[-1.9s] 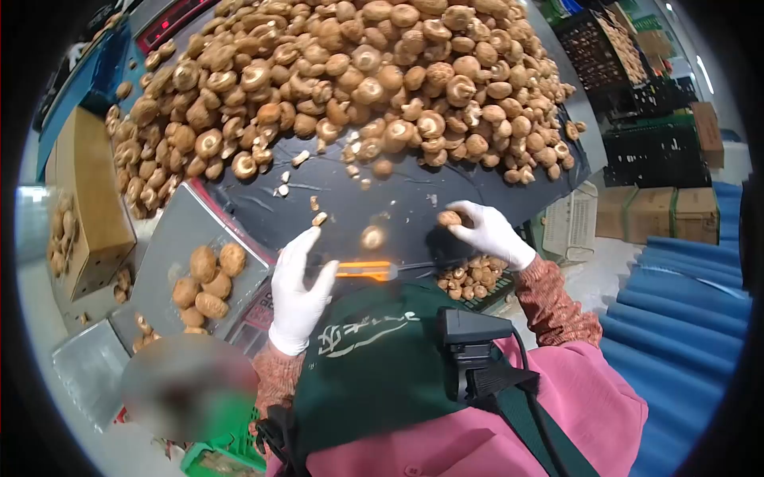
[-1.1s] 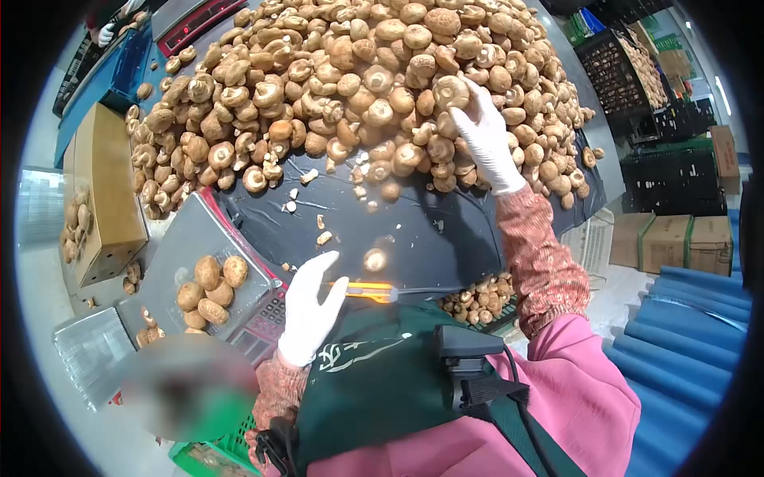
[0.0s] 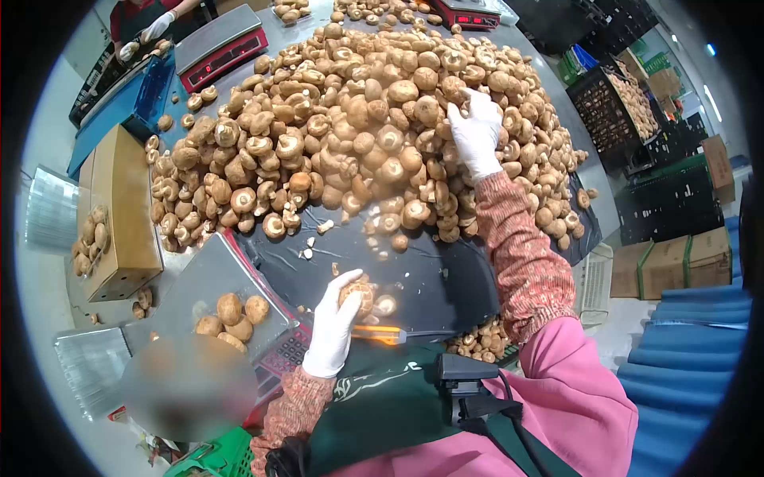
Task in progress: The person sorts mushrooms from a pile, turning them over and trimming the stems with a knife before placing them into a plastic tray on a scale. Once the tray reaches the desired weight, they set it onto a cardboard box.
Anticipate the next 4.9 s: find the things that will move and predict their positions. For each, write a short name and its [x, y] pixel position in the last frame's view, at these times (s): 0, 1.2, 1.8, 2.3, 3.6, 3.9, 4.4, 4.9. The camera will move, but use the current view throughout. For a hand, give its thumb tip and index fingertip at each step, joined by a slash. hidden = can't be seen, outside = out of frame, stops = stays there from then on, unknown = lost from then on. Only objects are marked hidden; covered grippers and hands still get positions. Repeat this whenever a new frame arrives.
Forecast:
orange utility knife: [377, 334] [377, 334] [377, 334] [377, 334] [369, 342] [362, 352] [391, 342] [373, 350]
large pale cracked mushroom: [356, 296] [281, 299] [278, 318] [332, 370] [310, 362] [313, 364] [315, 357] [322, 393]
large brown mushroom: [454, 89] [313, 312] [308, 329] [325, 337] [297, 385] [300, 387] [302, 380] [320, 362]
left hand: [358, 294]/[360, 273] [252, 309]/[294, 281] [243, 324]/[283, 294] [321, 364]/[332, 319] [329, 382]/[298, 345] [335, 382]/[301, 349] [339, 375]/[299, 343] [313, 387]/[294, 336]
right hand: [448, 104]/[461, 89] [350, 323]/[333, 281] [319, 348]/[306, 308] [354, 344]/[338, 342] [361, 347]/[350, 338] [359, 353]/[346, 343] [381, 345]/[371, 335] [371, 349]/[360, 339]

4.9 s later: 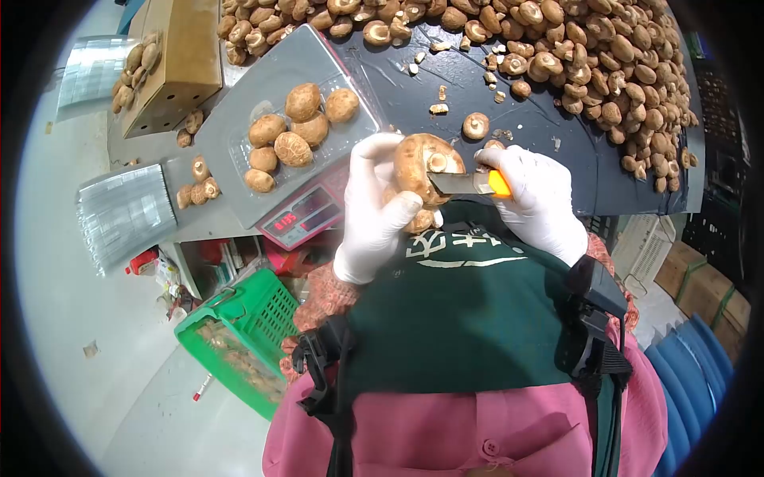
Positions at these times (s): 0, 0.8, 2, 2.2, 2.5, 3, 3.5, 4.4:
orange utility knife: [487, 184] [531, 155] [503, 161] [486, 171] [465, 172] [460, 188] stops
large pale cracked mushroom: [417, 217] [411, 223] [359, 212] [197, 221] hidden hidden hidden hidden
large brown mushroom: [429, 168] [418, 173] [347, 153] [171, 192] [170, 167] hidden hidden hidden
cracked-cap mushroom: [493, 148] [493, 148] [493, 148] [493, 148] [493, 148] [495, 147] [497, 139] [500, 122]
left hand: [415, 197]/[393, 133] [425, 197]/[401, 143] [345, 186]/[328, 123] [168, 205]/[169, 180] [179, 156]/[171, 161] [152, 152]/[151, 157] [332, 138]/[332, 101] [507, 133]/[508, 103]
right hand: [487, 181]/[482, 159] [524, 159]/[523, 140] [489, 167]/[489, 148] [473, 184]/[472, 165] [460, 188]/[460, 169] [477, 169]/[477, 159] [512, 145]/[501, 124] [558, 211]/[561, 184]

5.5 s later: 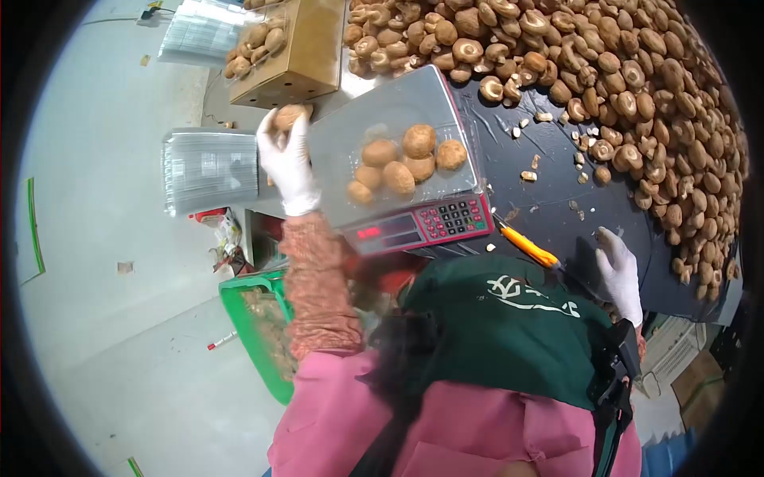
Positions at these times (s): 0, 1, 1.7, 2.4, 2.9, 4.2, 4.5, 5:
white-stemmed mushroom: hidden [665, 171] [633, 186] [621, 232] [624, 227] hidden hidden hidden
smooth brown mushroom: hidden hidden hidden [703, 192] [692, 180] [553, 142] [534, 139] [579, 154]
left hand: [303, 119]/[279, 111] [609, 182]/[613, 166] [634, 180]/[630, 165] [630, 223]/[625, 220] [634, 215]/[631, 212] [584, 175]/[578, 171] [547, 154]/[520, 130] [563, 135]/[579, 147]
right hand: [599, 253]/[602, 232] [676, 186]/[666, 180] [662, 197]/[655, 180] [697, 201]/[711, 190] [687, 189]/[703, 185] [623, 231]/[629, 214] [619, 240]/[624, 226] [615, 238]/[618, 219]

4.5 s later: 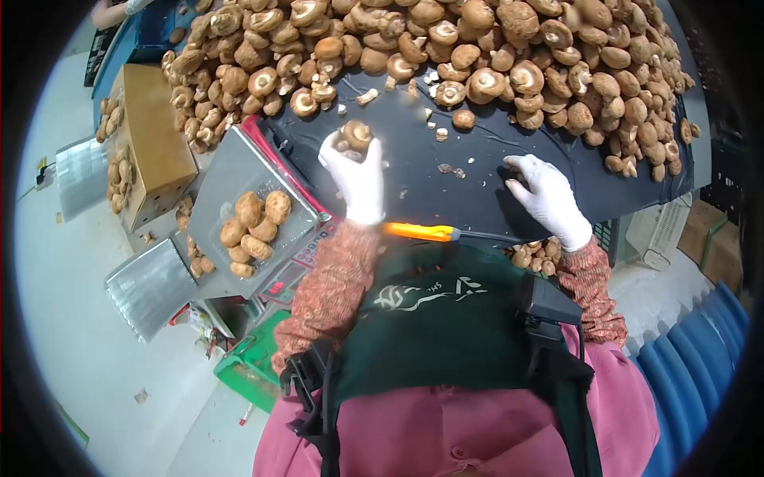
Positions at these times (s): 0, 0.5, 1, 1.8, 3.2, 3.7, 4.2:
smooth brown mushroom: [355, 135] [397, 129] [483, 194] hidden hidden hidden hidden
tan mushroom: hidden hidden hidden [591, 127] [544, 193] hidden hidden
wide tan mushroom: hidden hidden hidden hidden [638, 114] [629, 161] [570, 173]
left hand: [379, 139]/[340, 132] [367, 122]/[400, 116] [459, 165]/[489, 182] [475, 183]/[479, 182] [542, 200]/[541, 180] [563, 210]/[557, 179] [568, 194]/[562, 143]
right hand: [512, 182]/[511, 164] [498, 189]/[492, 166] [479, 210]/[483, 168] [599, 139]/[588, 128] [632, 116]/[649, 118] [629, 182]/[643, 157] [603, 178]/[610, 172]

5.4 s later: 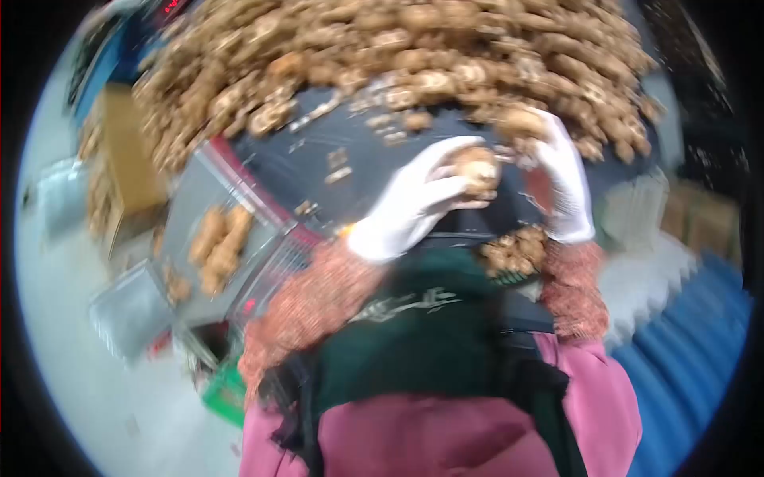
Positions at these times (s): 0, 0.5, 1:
wide tan mushroom: [475, 171] [200, 282] [189, 267]
round brown mushroom: [521, 125] [236, 238] [228, 224]
left hand: [461, 174]/[472, 140] [205, 292]/[182, 281] [185, 277]/[176, 267]
right hand: [535, 138]/[518, 108] [251, 252]/[227, 222] [262, 258]/[243, 253]

